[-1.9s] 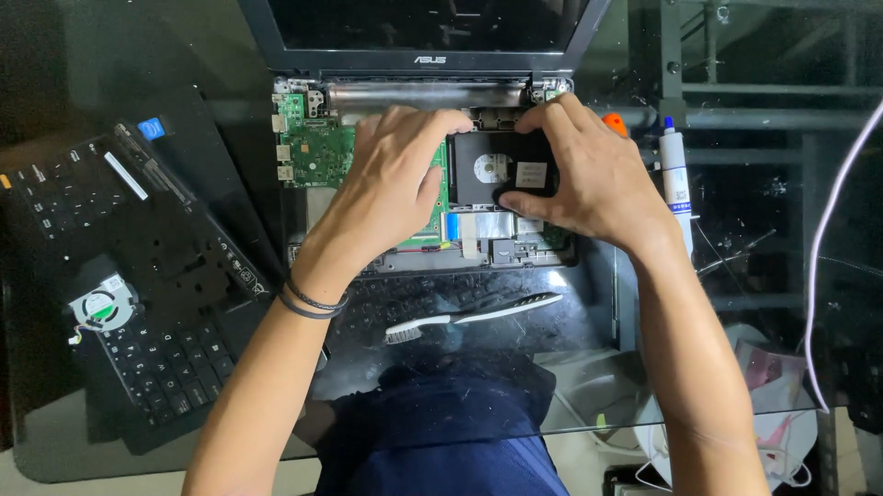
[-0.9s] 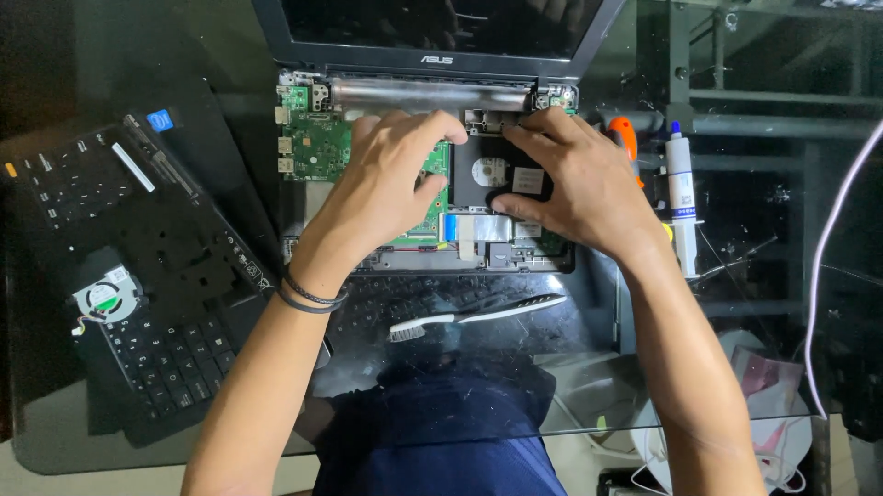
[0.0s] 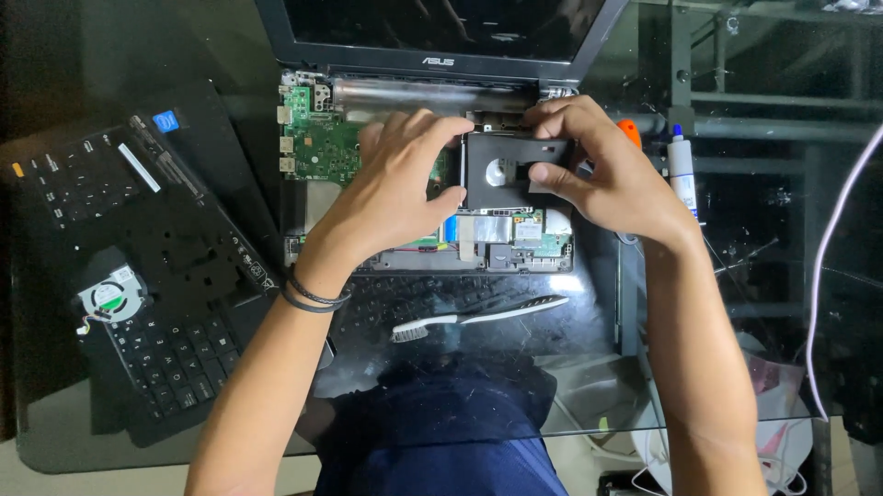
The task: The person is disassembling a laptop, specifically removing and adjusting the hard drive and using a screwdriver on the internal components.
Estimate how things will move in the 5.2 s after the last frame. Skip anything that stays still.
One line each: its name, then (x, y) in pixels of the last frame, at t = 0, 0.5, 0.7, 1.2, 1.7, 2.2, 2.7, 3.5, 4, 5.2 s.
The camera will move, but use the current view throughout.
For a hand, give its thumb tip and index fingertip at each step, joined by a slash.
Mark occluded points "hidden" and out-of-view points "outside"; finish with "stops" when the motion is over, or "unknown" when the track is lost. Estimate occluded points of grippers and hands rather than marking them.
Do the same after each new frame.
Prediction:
black laptop hard drive in caddy: (516, 169) (533, 166) (539, 169) (544, 165) (535, 163) (534, 162) (538, 164) (539, 158) (509, 174) (501, 175)
left hand: (459, 190)/(468, 131) (496, 180)/(497, 126) (498, 179)/(506, 129) (521, 200)/(519, 134) (534, 213)/(520, 116) (527, 215)/(512, 117) (548, 217)/(509, 126) (432, 135)/(438, 105) (364, 171)/(341, 139) (367, 176)/(341, 139)
right hand: (531, 172)/(535, 146) (539, 183)/(527, 118) (519, 228)/(512, 118) (541, 226)/(523, 111) (535, 226)/(528, 119) (543, 226)/(526, 116) (562, 217)/(519, 128) (531, 207)/(528, 111) (505, 220)/(493, 137) (501, 217)/(482, 156)

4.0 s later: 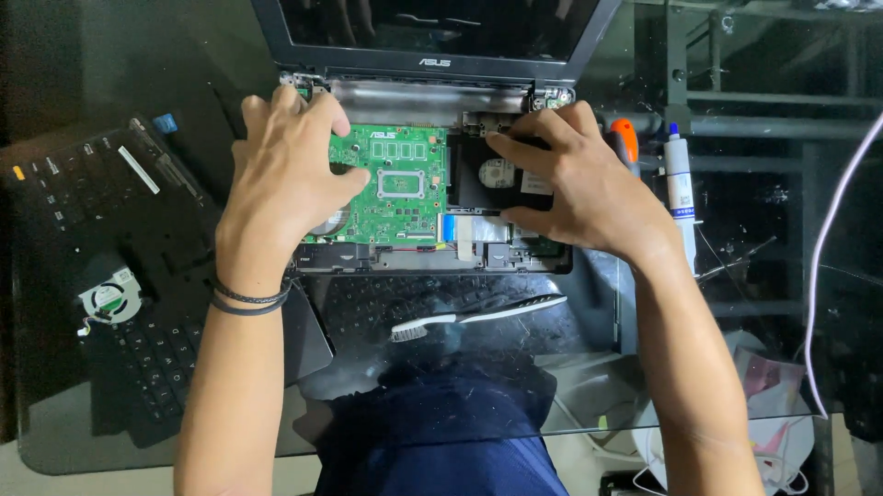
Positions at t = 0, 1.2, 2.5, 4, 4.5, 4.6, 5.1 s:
left hand: (362, 172)/(339, 141) (365, 177)/(339, 141) (335, 188)/(340, 143) (501, 206)/(496, 145) (498, 199)/(490, 158) (498, 200)/(490, 158) (481, 203)/(498, 158)
right hand: (503, 219)/(489, 138) (499, 217)/(480, 156) (541, 192)/(524, 165) (571, 154)/(543, 135) (563, 174)/(548, 146) (563, 178)/(548, 144) (545, 221)/(541, 213)

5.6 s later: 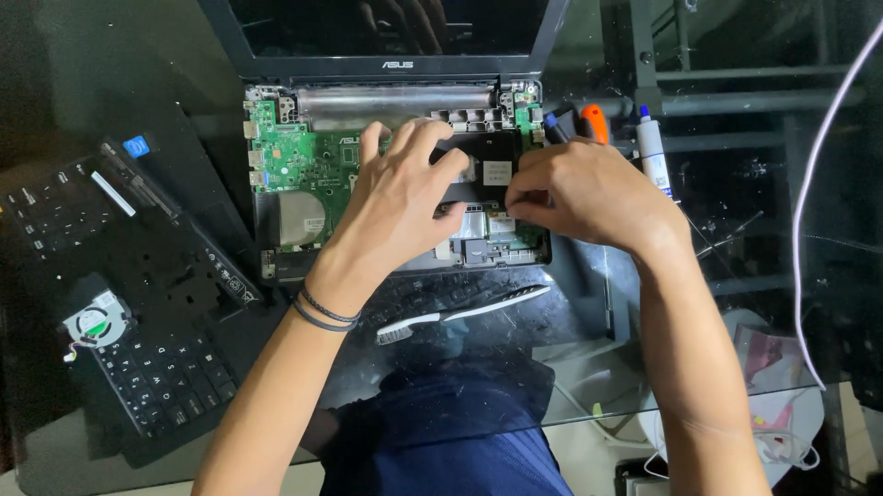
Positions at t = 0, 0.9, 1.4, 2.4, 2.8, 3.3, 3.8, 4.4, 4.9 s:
black laptop hard drive in caddy: (475, 167) (474, 169) (484, 168) (484, 161) (484, 164) (483, 158) (439, 128) (447, 140) (446, 142)
left hand: (453, 203)/(458, 171) (444, 204)/(455, 156) (437, 192)/(455, 132) (446, 200)/(467, 130) (454, 204)/(461, 128) (463, 191)/(456, 98) (410, 141)/(401, 90) (418, 150)/(419, 101) (418, 152)/(419, 103)
right hand: (511, 211)/(524, 218) (486, 190)/(495, 134) (509, 158)/(512, 137) (500, 133)/(513, 127) (501, 142)/(520, 132) (509, 131)/(511, 126) (525, 201)/(506, 189) (518, 202)/(502, 199) (538, 201)/(531, 209)

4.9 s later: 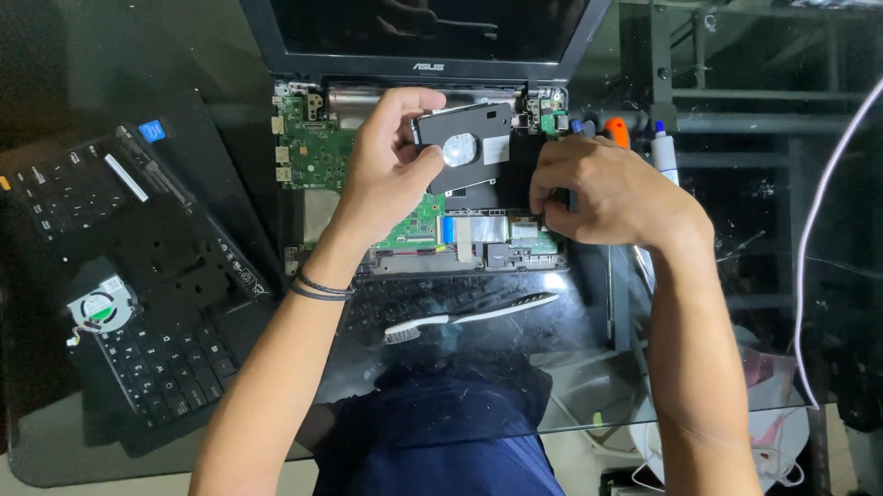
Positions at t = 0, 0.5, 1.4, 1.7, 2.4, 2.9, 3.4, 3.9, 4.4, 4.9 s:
black laptop hard drive in caddy: (466, 146) (468, 148) (498, 155) (506, 177) (497, 172) stops
left hand: (438, 154)/(443, 105) (441, 157)/(444, 105) (465, 157)/(464, 106) (427, 150)/(453, 125) (424, 207)/(435, 158) (420, 207)/(439, 159) (422, 210)/(437, 164) (410, 220)/(431, 166) (462, 201)/(488, 179) (463, 200)/(508, 167)
right hand: (552, 209)/(545, 217) (577, 184)/(543, 197) (505, 222)/(510, 98) (518, 226)/(512, 125) (506, 227)/(505, 122) (516, 182)/(511, 124) (503, 184)/(497, 129) (544, 172)/(535, 165) (562, 173)/(569, 161) (599, 191)/(624, 195)

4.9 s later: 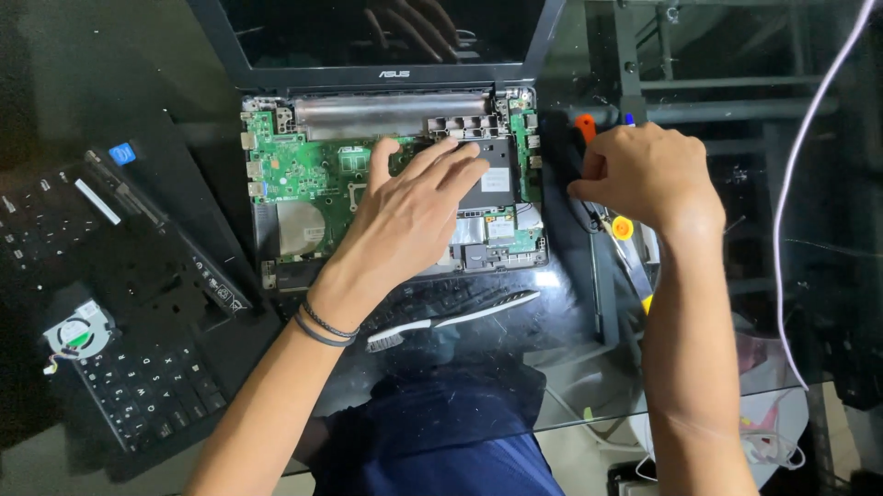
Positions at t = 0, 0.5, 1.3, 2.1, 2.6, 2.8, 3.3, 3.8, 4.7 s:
black precision screwdriver with blue cap: hidden (627, 125) (593, 143) (586, 93) (572, 103) (570, 105) (631, 77) (594, 108) (591, 131)
left hand: (438, 204)/(480, 169) (468, 202)/(481, 163) (484, 222)/(509, 194) (461, 200)/(480, 175) (465, 168)/(465, 180) (464, 172)/(462, 176) (432, 141)/(436, 139) (476, 166)/(475, 168) (479, 174)/(475, 174)
right hand: (574, 187)/(599, 190) (629, 137)/(643, 157) (582, 140)/(585, 173) (573, 102)/(563, 93) (552, 122)/(568, 96) (552, 122)/(567, 97) (636, 73)/(657, 55) (578, 129)/(602, 98) (548, 156)/(588, 127)

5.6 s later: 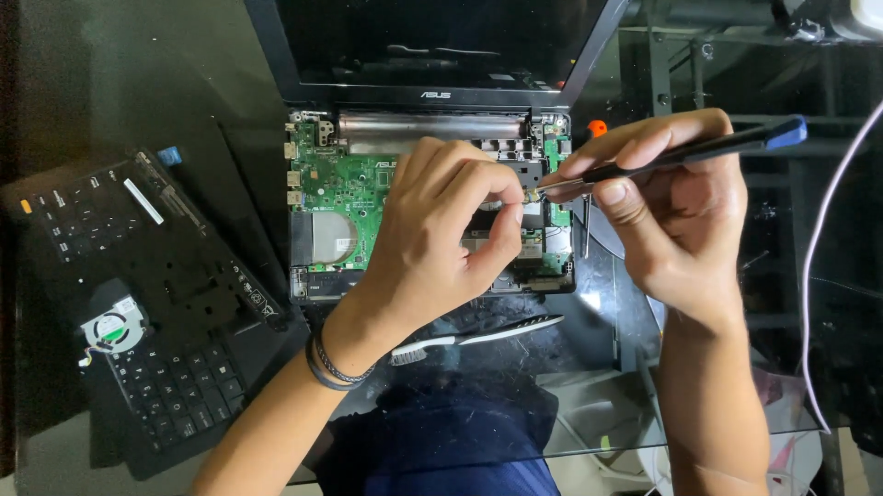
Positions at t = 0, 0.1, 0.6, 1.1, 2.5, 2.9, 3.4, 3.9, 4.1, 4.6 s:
black precision screwdriver with blue cap: (635, 167) (649, 149) (684, 136) (689, 141) (579, 121) (545, 97) (518, 85) (512, 84) (524, 77) (544, 50)
left hand: (513, 202)/(508, 204) (491, 193)/(490, 197) (473, 167)/(437, 164) (478, 169)/(445, 165) (495, 248)/(483, 201) (490, 247)/(485, 196) (483, 246)/(483, 202) (481, 248)/(483, 198) (481, 253)/(487, 195) (480, 256)/(487, 194)
right hand: (605, 182)/(632, 162) (621, 163)/(652, 143) (742, 118)/(774, 109) (755, 123)/(779, 117) (574, 114)/(598, 111) (527, 97)/(594, 51) (539, 56)/(526, 29) (534, 38)/(528, 55) (526, 37)/(536, 39) (558, 8)/outside

